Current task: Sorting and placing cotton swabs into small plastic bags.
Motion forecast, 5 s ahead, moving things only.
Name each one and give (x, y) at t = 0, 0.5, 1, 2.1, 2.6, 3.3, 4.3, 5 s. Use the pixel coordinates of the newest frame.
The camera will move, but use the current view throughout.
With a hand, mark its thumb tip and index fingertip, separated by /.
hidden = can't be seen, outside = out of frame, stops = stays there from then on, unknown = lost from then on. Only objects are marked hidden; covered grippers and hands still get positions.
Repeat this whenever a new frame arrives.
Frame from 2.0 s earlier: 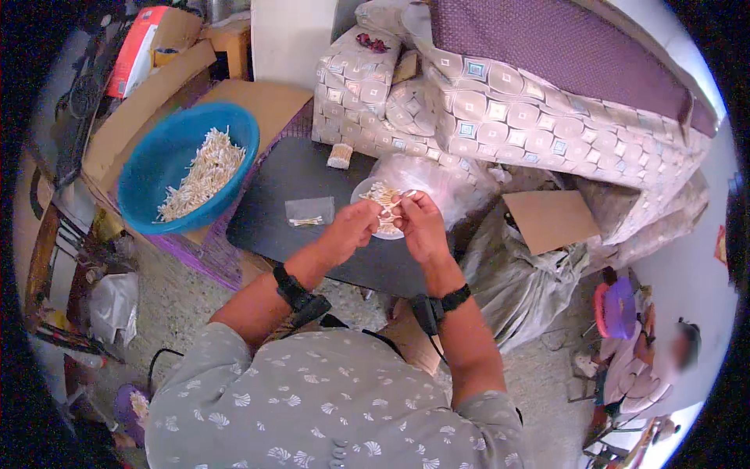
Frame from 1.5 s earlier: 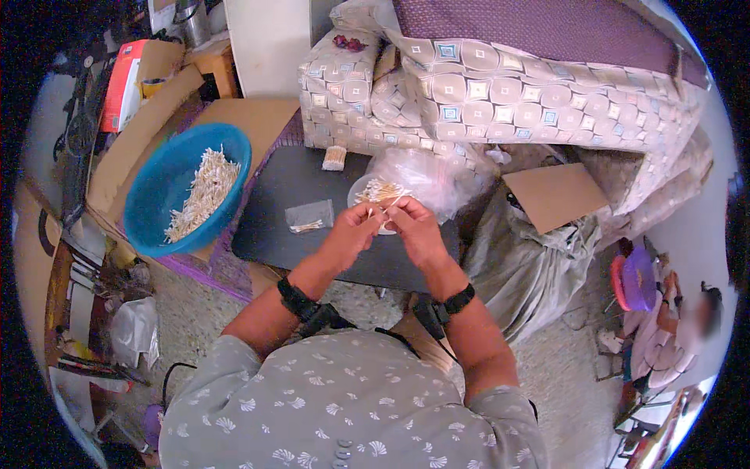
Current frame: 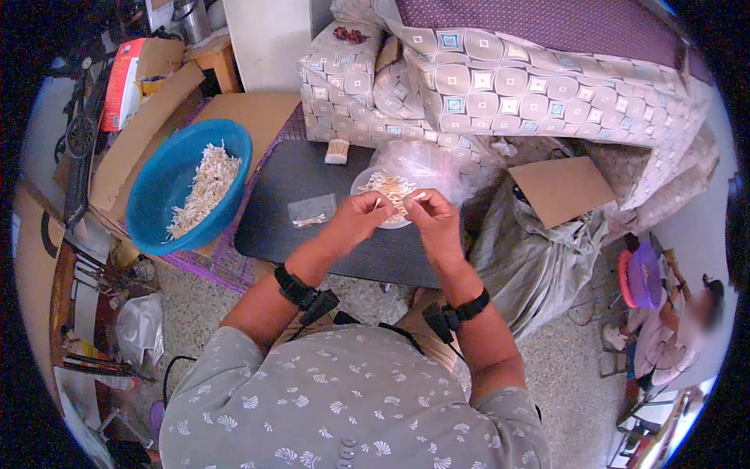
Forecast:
small bunch of cotton swabs: (377, 204) (372, 194) (373, 198) (348, 216) (351, 231) (352, 232) (361, 190) (373, 210)
wooden cotton swab: (407, 202) (391, 208) (388, 210) hidden hidden hidden hidden hidden
wooden cotton swab: hidden hidden hidden hidden (397, 179) (411, 173) (382, 212) (409, 208)
left hand: (393, 210)/(390, 216) (386, 196)/(391, 198) (388, 200)/(393, 204) (350, 202)/(358, 210) (351, 232)/(355, 233) (352, 232)/(357, 234) (379, 192)/(387, 199) (389, 213)/(392, 222)
right hand: (409, 203)/(410, 202) (394, 215)/(393, 217) (389, 217)/(396, 220) (405, 215)/(407, 208) (401, 180)/(398, 174) (407, 174)/(408, 170) (386, 224)/(385, 228) (404, 212)/(407, 209)

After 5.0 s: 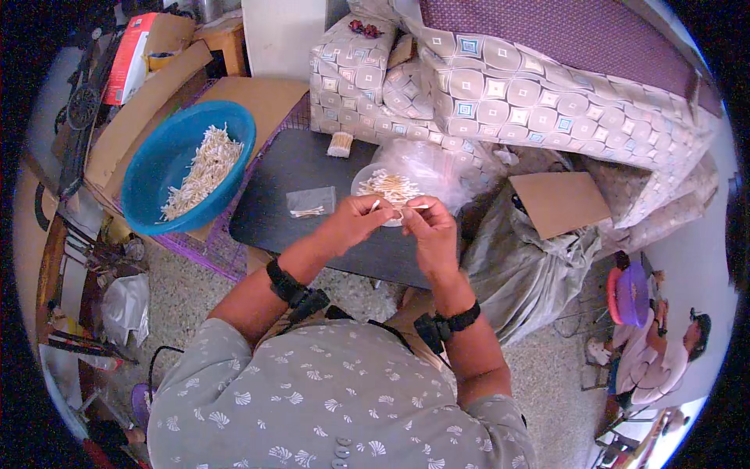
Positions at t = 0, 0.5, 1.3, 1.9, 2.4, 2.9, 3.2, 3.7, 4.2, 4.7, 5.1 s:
small bunch of cotton swabs: (375, 206) (377, 193) (381, 204) (341, 202) (350, 221) (348, 222) (347, 220) (354, 195) (360, 193) (361, 198) (367, 203)
wooden cotton swab: (411, 208) (395, 216) (387, 220) hidden hidden hidden hidden hidden hidden hidden hidden
wooden cotton swab: hidden hidden hidden hidden hidden hidden (397, 188) (413, 197) (403, 202) stops
left hand: (391, 211)/(393, 220) (392, 201)/(398, 203) (387, 206)/(391, 219) (346, 204)/(351, 212) (350, 223)/(351, 224) (350, 225)/(351, 227) (349, 222)/(352, 224) (369, 197)/(373, 204) (381, 196)/(382, 198) (382, 202)/(385, 203) (382, 208)/(386, 215)
right hand: (406, 211)/(409, 208) (395, 216)/(390, 217) (390, 228)/(395, 224) (405, 215)/(406, 209) (377, 199)/(376, 191) (374, 199)/(374, 194) (394, 188)/(393, 185) (415, 197)/(414, 194) (411, 205)/(411, 202) stops

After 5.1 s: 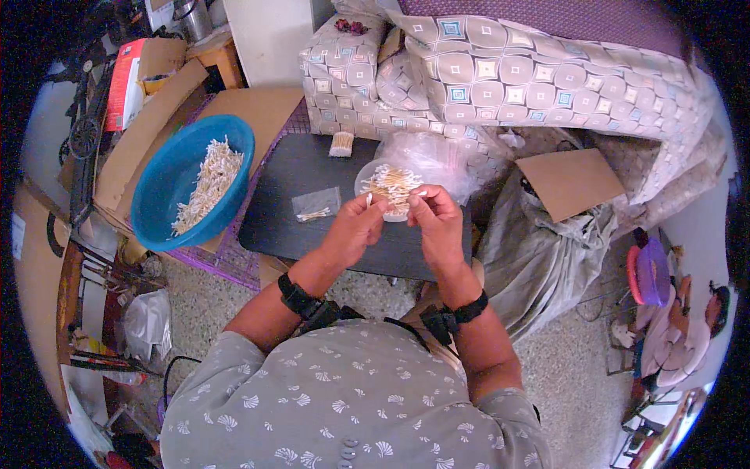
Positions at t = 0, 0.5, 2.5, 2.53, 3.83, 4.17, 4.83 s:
small bunch of cotton swabs: (368, 200) (361, 189) (360, 193) (361, 193) (365, 195) (365, 197) (385, 219)
left hand: (384, 203)/(388, 211) (383, 192)/(386, 194) (384, 199)/(388, 198) (383, 198)/(388, 198) (387, 201)/(392, 196) (385, 203)/(392, 202) (403, 230)/(405, 229)
right hand: (413, 199)/(413, 196) (403, 209)/(403, 207) (413, 211)/(415, 207) (413, 211)/(414, 208) (404, 215)/(404, 214) (410, 214)/(412, 212) (403, 217)/(405, 213)

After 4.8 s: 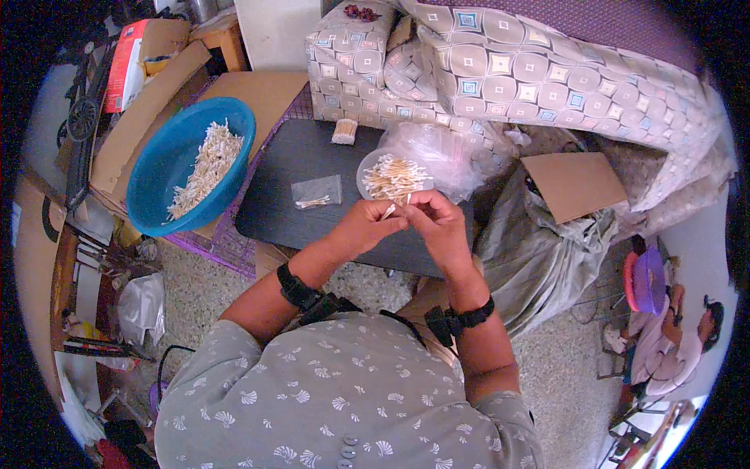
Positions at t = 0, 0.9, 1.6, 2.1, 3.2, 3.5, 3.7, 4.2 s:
small bunch of cotton swabs: (388, 211) (390, 210) (381, 196) (390, 200) (352, 213) stops
wooden cotton swab: (408, 204) (409, 207) (396, 219) (392, 217) hidden hidden hidden hidden
left hand: (406, 223)/(407, 222) (404, 223)/(405, 225) (399, 205)/(401, 208) (395, 207)/(404, 216) (357, 213)/(360, 214) stops
right hand: (407, 210)/(409, 205) (412, 205)/(414, 203) (401, 219)/(392, 228) (396, 223)/(388, 231) (406, 206)/(406, 199) (403, 202)/(404, 193) (403, 201)/(405, 193) (411, 190)/(415, 186)

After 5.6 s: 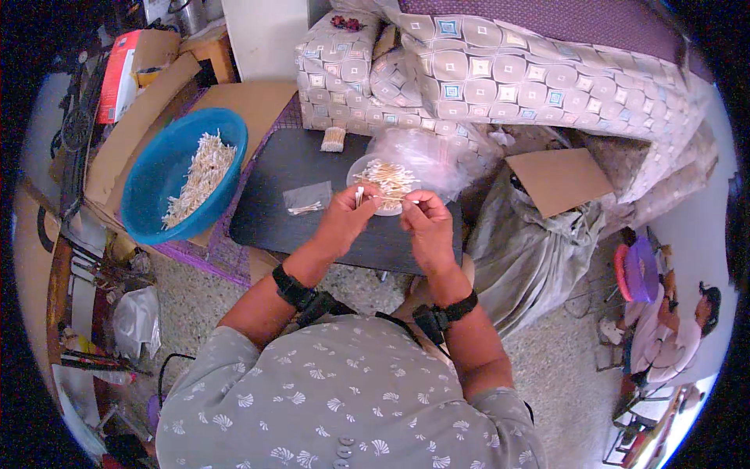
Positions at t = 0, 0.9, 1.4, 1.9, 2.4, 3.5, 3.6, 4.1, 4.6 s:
small bunch of cotton swabs: (359, 196) (355, 195) (360, 198) (367, 205) (364, 205) (359, 200) (359, 201) (365, 210) (358, 203)
wooden cotton swab: (397, 199) (389, 203) (385, 211) (384, 222) (395, 207) (383, 213) (384, 213) (399, 210) (395, 212)
left hand: (379, 200)/(380, 200) (377, 197)/(379, 199) (380, 203)/(382, 205) (386, 213)/(383, 219) (382, 216)/(380, 220) (380, 205)/(382, 204) (380, 206)/(383, 206) (385, 215)/(389, 218) (380, 209)/(382, 212)
right hand: (405, 204)/(407, 200) (397, 209)/(398, 207) (390, 213)/(384, 219) (397, 206)/(392, 207) (407, 205)/(406, 203) (383, 224)/(387, 225) (386, 223)/(389, 224) (400, 212)/(403, 210) (398, 215)/(400, 212)

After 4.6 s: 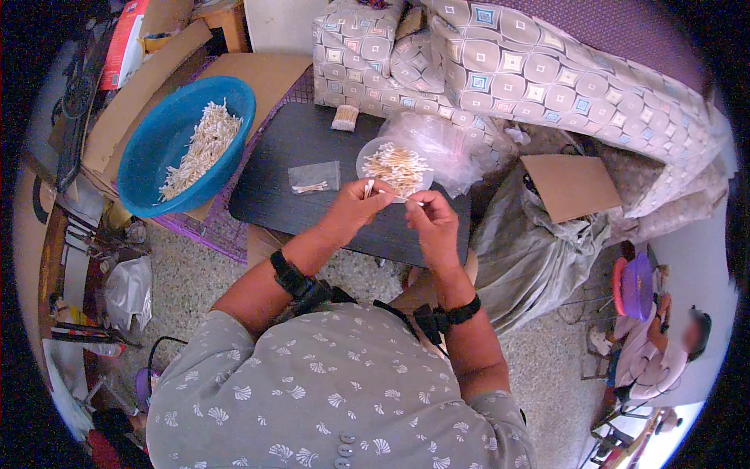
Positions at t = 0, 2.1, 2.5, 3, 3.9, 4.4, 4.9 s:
small bunch of cotton swabs: (368, 188) (286, 158) hidden hidden (358, 170) (370, 185) (380, 201)
wooden cotton swab: hidden hidden hidden (428, 171) (411, 182) (397, 203) (419, 205)
left hand: (391, 197)/(393, 199) (321, 179)/(337, 176) (101, 369)/(138, 410) (125, 352)/(155, 335) (380, 175)/(388, 175) (394, 191)/(394, 192) (400, 210)/(399, 215)
right hand: (409, 204)/(411, 202) (405, 214)/(405, 216) (437, 183)/(440, 172) (428, 175)/(429, 167) (419, 197)/(418, 197) (401, 213)/(400, 213) (420, 204)/(420, 204)

